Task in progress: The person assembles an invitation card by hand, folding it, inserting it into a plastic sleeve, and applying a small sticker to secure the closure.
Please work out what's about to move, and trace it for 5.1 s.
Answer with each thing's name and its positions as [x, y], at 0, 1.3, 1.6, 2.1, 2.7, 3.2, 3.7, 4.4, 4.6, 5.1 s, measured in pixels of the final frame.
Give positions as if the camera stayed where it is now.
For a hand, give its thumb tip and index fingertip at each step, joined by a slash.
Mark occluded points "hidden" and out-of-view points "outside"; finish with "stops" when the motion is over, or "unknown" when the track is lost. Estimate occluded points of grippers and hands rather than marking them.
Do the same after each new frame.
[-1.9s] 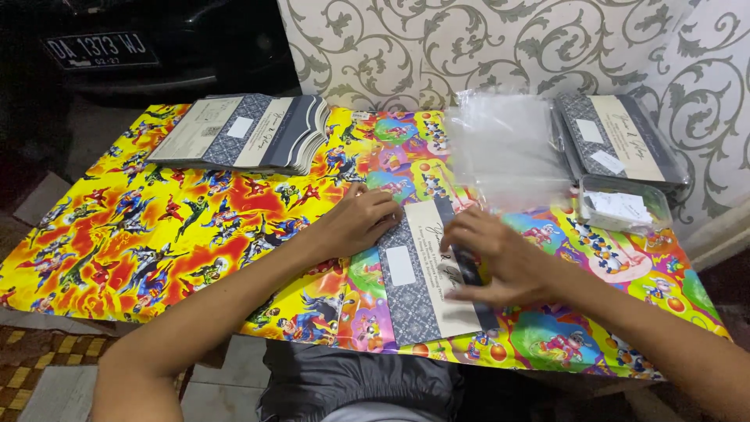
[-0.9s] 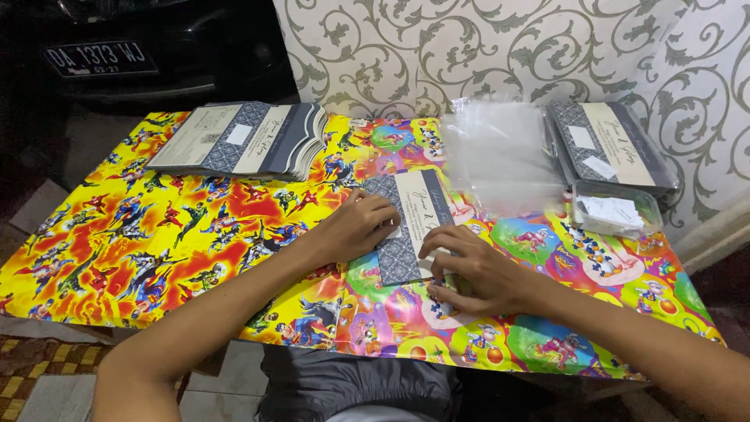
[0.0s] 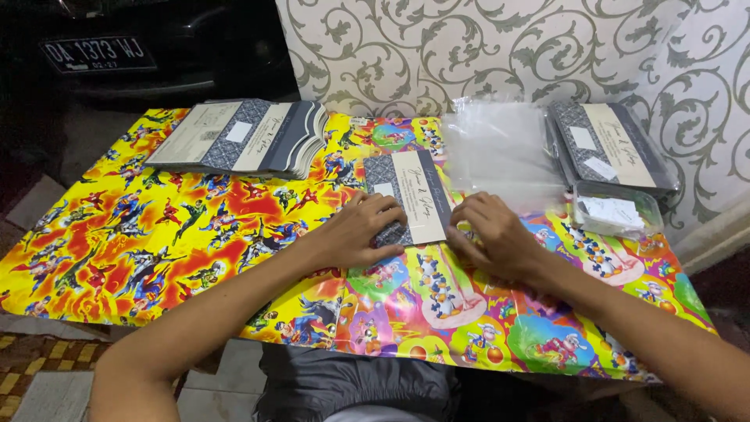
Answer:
small white name label: hidden hidden hidden hidden hidden [556, 280] [556, 280] [489, 219] [454, 221] [444, 220]
clear plastic tub of labels: [618, 213] hidden [607, 216] stops
left hand: [405, 252]/[401, 226] [398, 230]/[402, 227] [399, 230]/[401, 229] [400, 230]/[400, 228] [400, 230]/[400, 227] [400, 228]/[400, 227] [400, 228]/[400, 227] [396, 229]/[400, 218] [396, 229]/[400, 217] [394, 226]/[400, 210]
right hand: [448, 232]/[453, 227] [583, 200]/[584, 188] [576, 204]/[591, 189] [570, 204]/[593, 191] [566, 201]/[590, 190] [592, 188]/[598, 186] [583, 197]/[616, 185] [484, 227]/[487, 221] [448, 229]/[456, 204] [440, 236]/[437, 217]

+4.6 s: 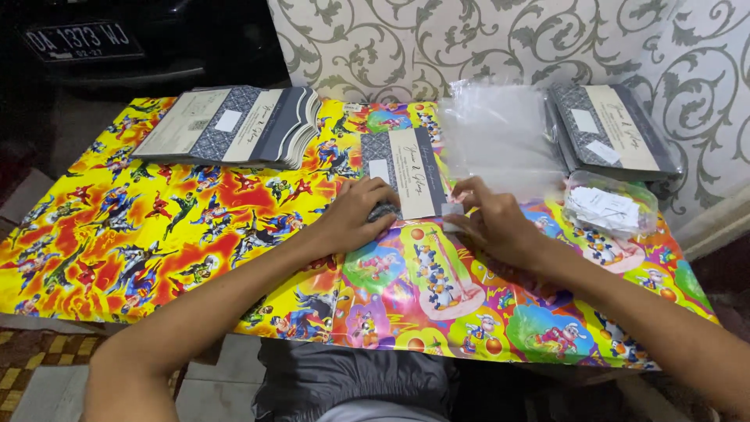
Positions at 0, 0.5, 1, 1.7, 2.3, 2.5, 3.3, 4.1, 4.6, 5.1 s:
small white name label: [452, 210] [442, 210] [443, 212] [420, 217] [412, 219] [412, 216] [387, 167] stops
left hand: [393, 219]/[397, 207] [391, 216]/[397, 200] [389, 208]/[392, 203] [390, 202]/[392, 199] [398, 215]/[396, 207] [399, 215]/[396, 207] [393, 226]/[387, 215] [373, 203]/[356, 217] [373, 203]/[364, 205] [376, 200]/[352, 172]
right hand: [446, 218]/[454, 193] [438, 227]/[435, 207] [450, 210]/[447, 213] [433, 224]/[421, 222] [418, 226]/[421, 221] [417, 236]/[427, 238] [453, 204]/[464, 203] [443, 209]/[462, 211] [445, 199]/[452, 193] [452, 199]/[469, 176]

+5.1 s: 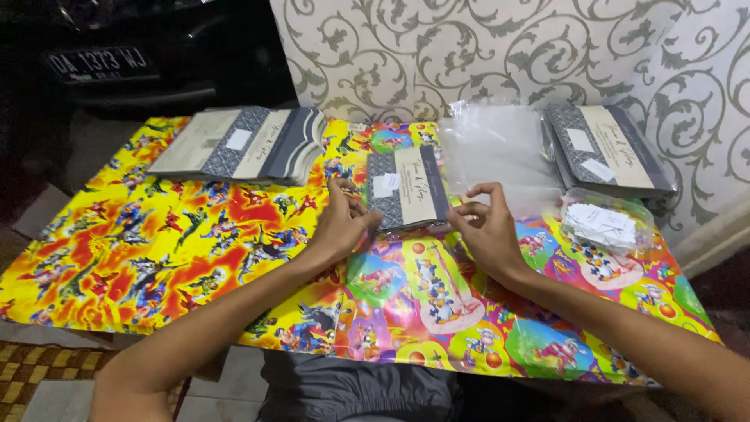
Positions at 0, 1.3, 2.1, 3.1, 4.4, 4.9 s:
left hand: [378, 217]/[355, 190] [385, 221]/[361, 195] [402, 245]/[397, 241] [389, 246]/[389, 241] [390, 239]/[387, 233] [388, 237]/[384, 235]
right hand: [451, 216]/[468, 194] [418, 256]/[434, 208] [431, 242]/[426, 235] [435, 241]/[439, 239] [436, 236]/[441, 233] [436, 237]/[437, 217]

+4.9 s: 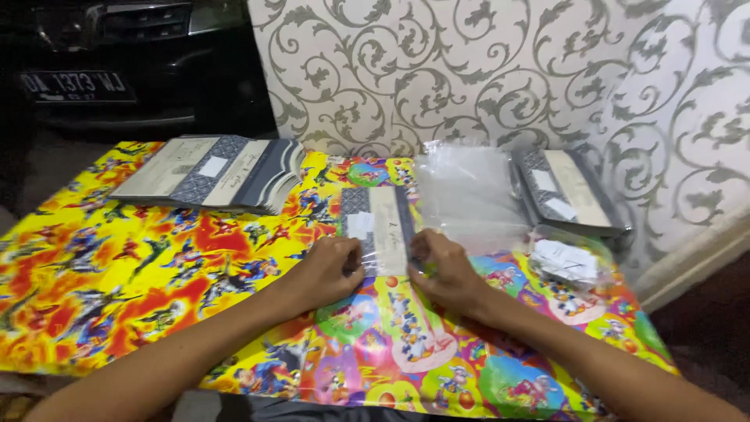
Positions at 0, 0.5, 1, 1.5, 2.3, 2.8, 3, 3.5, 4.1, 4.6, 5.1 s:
left hand: [363, 269]/[358, 267] [352, 263]/[355, 255] [340, 264]/[358, 260] [341, 267]/[350, 267] [361, 274]/[365, 277] [366, 274]/[369, 273] [367, 274]/[369, 274] [367, 274]/[377, 267] [365, 268]/[373, 255] [368, 269]/[370, 259] [377, 269]/[377, 259]
right hand: [411, 270]/[411, 250] [407, 276]/[392, 268] [409, 273]/[395, 272] [409, 268]/[406, 263] [402, 269]/[407, 265] [402, 273]/[411, 272] [402, 270]/[407, 262] [393, 285]/[392, 265] [417, 269]/[410, 258] [421, 260]/[428, 253] [418, 264]/[430, 255]

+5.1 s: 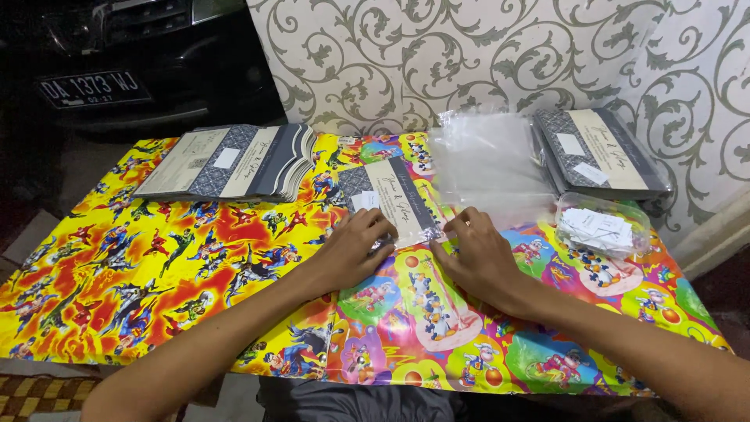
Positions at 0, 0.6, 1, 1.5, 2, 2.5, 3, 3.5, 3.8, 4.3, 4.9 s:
navy and cream invitation card: [390, 205] [401, 200] [399, 180] [394, 189] [408, 196] [405, 195] [417, 198] [510, 149] [525, 151] [559, 157] [567, 152]
clear plastic sleeve: [390, 206] [401, 200] [399, 180] [394, 189] [408, 196] [405, 195] [417, 198] [510, 149] [525, 151] [559, 157] [567, 152]
small white name label: [369, 200] [381, 202] [374, 191] [375, 205] [382, 217] [380, 219] [390, 214] [482, 139] [498, 139] [526, 147] [537, 147]
left hand: [394, 250]/[393, 240] [380, 232]/[375, 217] [351, 180]/[370, 192] [363, 197]/[364, 211] [383, 213]/[377, 224] [384, 212]/[364, 232] [377, 208]/[379, 215] [372, 230]/[362, 209] stops
right hand: [436, 242]/[447, 232] [450, 222]/[470, 204] [474, 206]/[491, 199] [432, 257]/[420, 246] [430, 267]/[425, 271] [421, 278]/[420, 281] [423, 277]/[431, 279] [495, 189]/[497, 197] [516, 180]/[513, 180] [536, 184]/[537, 175] [528, 179]/[552, 175]

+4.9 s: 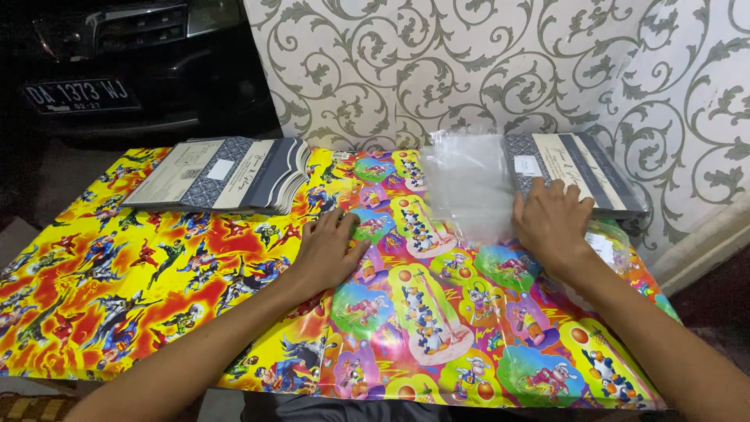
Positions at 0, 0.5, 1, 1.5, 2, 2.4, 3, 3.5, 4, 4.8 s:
navy and cream invitation card: [554, 172] [566, 174] [577, 172] stops
clear plastic sleeve: [554, 172] [566, 174] [577, 172] stops
small white name label: [526, 166] [537, 165] [548, 164] stops
navy and cream invitation card: [217, 171] [217, 171] [217, 171] [217, 171] [217, 171] [217, 171] [217, 172] [218, 172] [252, 179] [379, 240]
left hand: [367, 240]/[358, 224] [366, 241]/[358, 225] [368, 240]/[358, 225] [367, 241]/[359, 225] [368, 240]/[358, 226] [363, 234]/[355, 222] [286, 189]/[274, 182] [273, 192]/[269, 175] [305, 188]/[312, 184] [353, 242]/[356, 245]
right hand: [518, 197]/[540, 194] [528, 195]/[551, 194] [522, 198]/[561, 180] [520, 195]/[561, 187] [514, 193]/[559, 182] [468, 213]/[461, 198] [426, 273]/[426, 265] [432, 277]/[428, 273] [434, 275]/[432, 267] [466, 239]/[435, 217]

